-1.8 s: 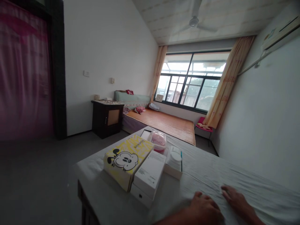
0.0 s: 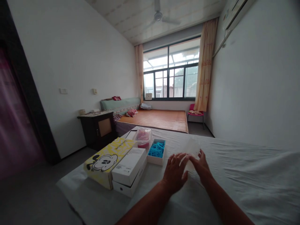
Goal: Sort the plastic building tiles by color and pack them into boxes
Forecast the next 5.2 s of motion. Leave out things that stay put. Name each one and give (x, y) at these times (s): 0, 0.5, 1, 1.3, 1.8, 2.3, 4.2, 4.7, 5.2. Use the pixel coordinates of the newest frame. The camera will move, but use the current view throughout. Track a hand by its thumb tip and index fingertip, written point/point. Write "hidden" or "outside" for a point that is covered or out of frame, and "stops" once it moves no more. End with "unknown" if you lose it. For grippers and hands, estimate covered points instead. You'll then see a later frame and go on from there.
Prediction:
small white box: (156, 156) (158, 151) (161, 150) (161, 150) (159, 144) (155, 142) (192, 163) (184, 142) (184, 143)
small white box lid: (190, 150) (193, 150) (193, 156) (191, 156) (191, 156) (192, 157) (193, 156) (185, 139) (185, 139)
bunch of blue tiles: (157, 149) (160, 148) (162, 147) (162, 147) (162, 142) (163, 156) (162, 161) stops
left hand: (185, 171)/(188, 157) (162, 157)/(158, 146) (166, 157)/(159, 147) (168, 156)/(154, 146) (161, 154)/(157, 136) (155, 159)/(166, 147) (181, 168)/(182, 153) (185, 167)/(190, 155) (147, 148)/(151, 135)
right hand: (190, 154)/(199, 148) (192, 157)/(203, 148) (196, 160)/(202, 153) (195, 163)/(198, 155) (195, 163)/(198, 155) (195, 163)/(199, 155) (199, 172)/(196, 152) (189, 145)/(188, 137) (149, 164)/(145, 158)

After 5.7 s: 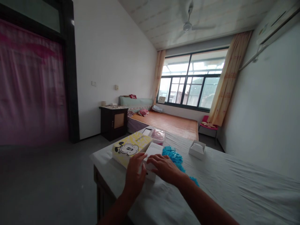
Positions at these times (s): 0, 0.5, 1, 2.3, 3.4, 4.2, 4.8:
long white box base: (150, 172) (156, 163) (160, 167) (162, 150) (179, 150) (204, 185) (203, 186)
long white box lid: (153, 153) (158, 152) (173, 145) (200, 169) (210, 158) (209, 171) (208, 177)
bunch of green tiles: hidden hidden (159, 160) (167, 147) (171, 163) stops
left hand: (143, 164)/(147, 155) (154, 180)/(152, 163) (163, 175)/(154, 158) (162, 161)/(164, 143) (181, 161)/(177, 141) (198, 193)/(198, 173) (192, 188)/(196, 173)
right hand: (153, 170)/(148, 164) (150, 162)/(158, 151) (178, 149)/(178, 142) (203, 177)/(204, 168) (216, 169)/(217, 161) (207, 176)/(211, 169) (208, 189)/(216, 170)

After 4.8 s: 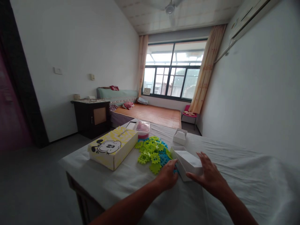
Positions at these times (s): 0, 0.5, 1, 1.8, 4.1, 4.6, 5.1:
long white box base: (185, 169) (182, 166) (182, 164) (194, 155) hidden (190, 138) (190, 138)
long white box lid: (189, 161) (184, 156) (183, 154) (196, 149) hidden (191, 133) (191, 133)
clear plastic lid: (143, 126) (143, 126) (143, 126) (143, 126) hidden (195, 161) (193, 161)
left hand: (175, 174)/(178, 160) (167, 155)/(173, 148) (170, 165)/(176, 164) (171, 167)/(177, 167) (163, 149)/(166, 148) unknown
right hand: (189, 172)/(195, 154) (189, 172)/(192, 155) (192, 170)/(191, 156) (205, 158)/(206, 153) unknown

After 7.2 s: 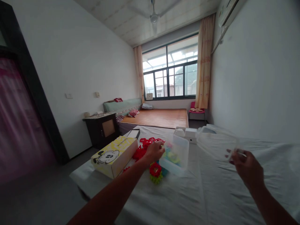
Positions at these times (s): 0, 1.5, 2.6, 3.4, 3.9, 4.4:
clear plastic container: (174, 155) (189, 159) (165, 131) stops
clear plastic lid: hidden (195, 154) (166, 127) stops
black box: (134, 134) (134, 134) (134, 134) (138, 130) (154, 137) (158, 145)
flat white box cover: (133, 134) (133, 134) (133, 134) (138, 125) (151, 128) (156, 136)
left hand: (163, 148)/(164, 147) (180, 163)/(180, 157) unknown

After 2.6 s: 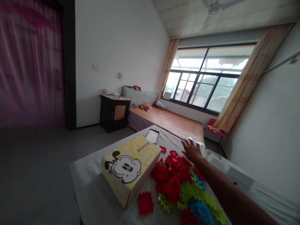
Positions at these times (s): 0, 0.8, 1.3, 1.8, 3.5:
black box: (152, 137) (162, 135) (205, 168) (206, 183) (207, 200)
flat white box cover: (152, 136) (164, 128) (203, 151) (207, 165) (214, 202)
right hand: (184, 149)/(180, 141) (166, 137)/(156, 133) (225, 181)/(204, 171) (237, 208)/(215, 193) (234, 221)/(227, 196)

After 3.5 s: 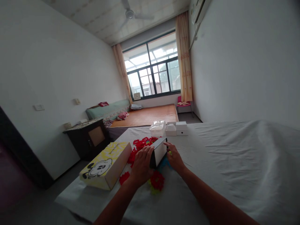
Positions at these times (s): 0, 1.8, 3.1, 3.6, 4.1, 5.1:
black box: (157, 154) (147, 144) (153, 146) (155, 147) (160, 145) (193, 133)
flat white box cover: (160, 152) hidden (157, 144) (155, 145) (161, 143) (193, 131)
bunch of white tiles: hidden (155, 152) (160, 164) stops
left hand: (149, 166)/(153, 148) (140, 156)/(146, 140) (152, 157)/(149, 142) (156, 157)/(147, 145) (160, 156)/(148, 143) (159, 160)/(165, 152)

